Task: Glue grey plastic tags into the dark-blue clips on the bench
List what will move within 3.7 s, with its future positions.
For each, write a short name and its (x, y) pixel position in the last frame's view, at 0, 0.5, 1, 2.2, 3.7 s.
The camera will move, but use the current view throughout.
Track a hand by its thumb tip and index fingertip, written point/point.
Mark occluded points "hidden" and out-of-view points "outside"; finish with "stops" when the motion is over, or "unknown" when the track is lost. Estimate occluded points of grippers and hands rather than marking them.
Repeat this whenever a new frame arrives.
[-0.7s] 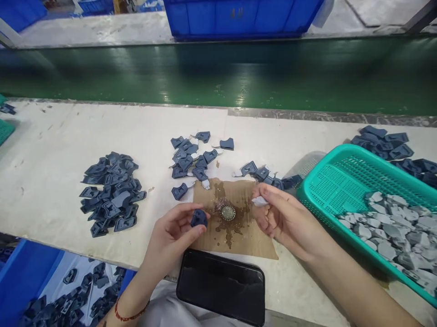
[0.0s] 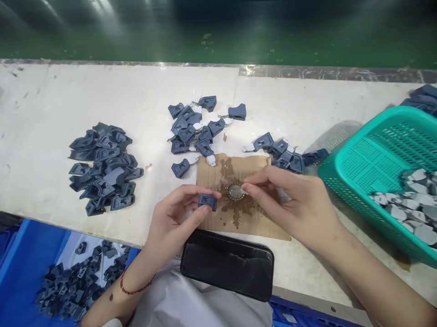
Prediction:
dark-blue clip: (208, 202) (204, 197) (208, 202) (217, 207) (216, 217)
grey plastic tag: (244, 189) (234, 188) (237, 186) (231, 202) (227, 212)
left hand: (210, 203)/(213, 196) (213, 205)/(215, 191) (214, 208)/(222, 198) (223, 214)/(228, 204) (222, 221)/(229, 215)
right hand: (247, 185)/(247, 193) (237, 187)/(242, 199) (239, 185)/(242, 197) (224, 207)/(241, 210) (225, 215)/(231, 215)

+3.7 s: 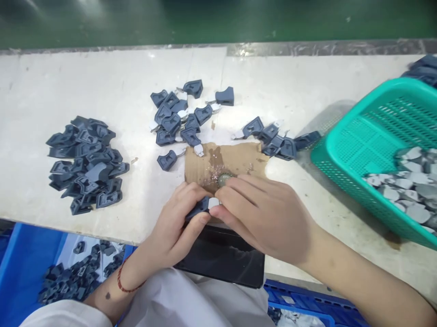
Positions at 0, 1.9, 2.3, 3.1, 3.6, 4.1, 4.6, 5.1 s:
dark-blue clip: (199, 208) (159, 157) stops
grey plastic tag: (214, 203) (177, 151) stops
dark-blue clip: hidden (93, 170) (138, 198) (187, 195) (190, 198) (202, 204) (203, 206) (201, 207)
grey plastic tag: hidden (301, 163) (241, 175) (223, 183) (227, 181) (217, 195) (212, 197) (209, 198)
left hand: (208, 212)/(216, 206) (94, 180)/(91, 168) (132, 189)/(133, 172) (192, 198)/(191, 188) (188, 198)/(204, 182) (208, 210)/(216, 203) (211, 210)/(220, 202) (210, 208)/(218, 206)
right hand: (208, 205)/(219, 206) (296, 156)/(293, 151) (247, 176)/(232, 171) (231, 186)/(217, 187) (233, 183)/(224, 183) (225, 195)/(218, 193) (223, 196)/(216, 201) (221, 195)/(208, 204)

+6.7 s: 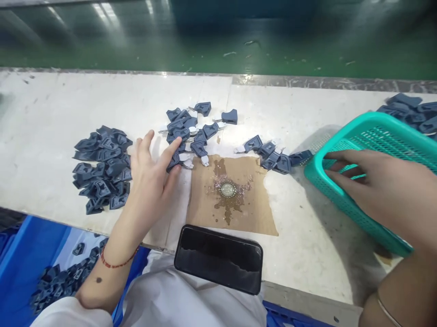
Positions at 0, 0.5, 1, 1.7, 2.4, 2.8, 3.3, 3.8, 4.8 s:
dark-blue clip: hidden hidden (112, 167) (142, 183) (196, 197) (199, 201) (204, 201) (201, 200) (207, 206)
grey plastic tag: hidden hidden (287, 173) (241, 185) (228, 188) (228, 190) (233, 187) (231, 188) (220, 207)
left hand: (176, 166)/(178, 139) (188, 165)/(178, 126) (130, 168)/(119, 156) (151, 187)/(149, 173) (202, 203)/(203, 185) (210, 210)/(209, 195) (208, 208)/(212, 196) (206, 206)/(204, 198) (214, 208)/(209, 203)

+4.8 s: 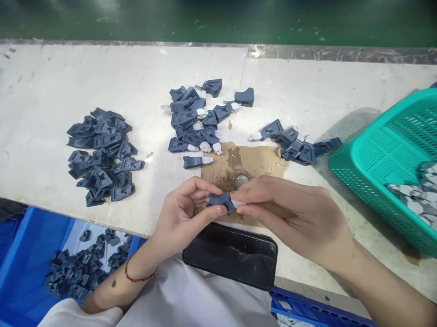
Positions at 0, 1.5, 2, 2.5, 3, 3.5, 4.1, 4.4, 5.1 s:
dark-blue clip: (221, 202) (174, 167) (182, 144) stops
grey plastic tag: (238, 203) (188, 165) (194, 144) stops
dark-blue clip: hidden hidden hidden (128, 166) (164, 179) (212, 190) (216, 195) (219, 198) (219, 198)
grey plastic tag: hidden hidden hidden hidden (277, 177) (270, 177) (269, 180) (272, 183) (240, 178)
left hand: (228, 203)/(221, 197) (186, 173)/(192, 156) (186, 153)/(173, 115) (138, 172)/(143, 163) (168, 184)/(171, 172) (220, 199)/(225, 186) (223, 201)/(230, 191) (226, 204)/(230, 193) (227, 205)/(231, 193)

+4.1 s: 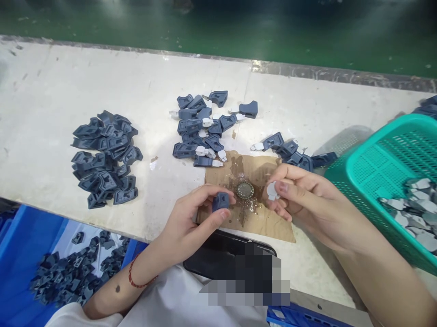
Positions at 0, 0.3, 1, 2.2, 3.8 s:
dark-blue clip: (221, 202) (223, 205) (223, 205) (227, 206) (183, 211)
grey plastic tag: (272, 191) (275, 193) (243, 186) (247, 201) (188, 213)
left hand: (228, 208)/(234, 199) (230, 212)/(234, 201) (231, 212)/(235, 201) (236, 215)/(238, 197) (205, 208)/(197, 227)
right hand: (266, 182)/(271, 193) (268, 180)/(271, 188) (243, 184)/(252, 195) (239, 190)/(257, 205) unknown

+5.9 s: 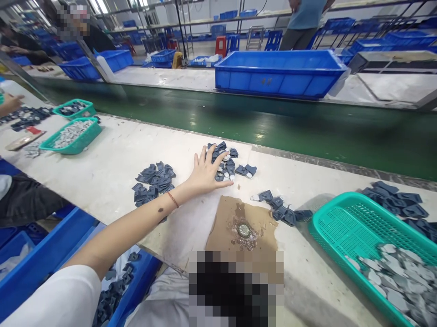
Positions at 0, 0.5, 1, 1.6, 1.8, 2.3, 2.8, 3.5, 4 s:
dark-blue clip: hidden hidden (167, 180) (178, 177) (204, 200) (222, 223) (221, 220) (219, 217) (223, 220)
grey plastic tag: hidden hidden hidden (340, 228) (298, 221) (257, 221) (250, 226) (246, 227) (252, 224)
left hand: (231, 183)/(225, 153) (175, 180)/(173, 168) (173, 181)/(172, 176) (183, 179)/(179, 176) (208, 204)/(199, 201) (230, 226)/(224, 218) (230, 228)/(230, 221) (220, 219)/(224, 212) (223, 221)/(230, 213)

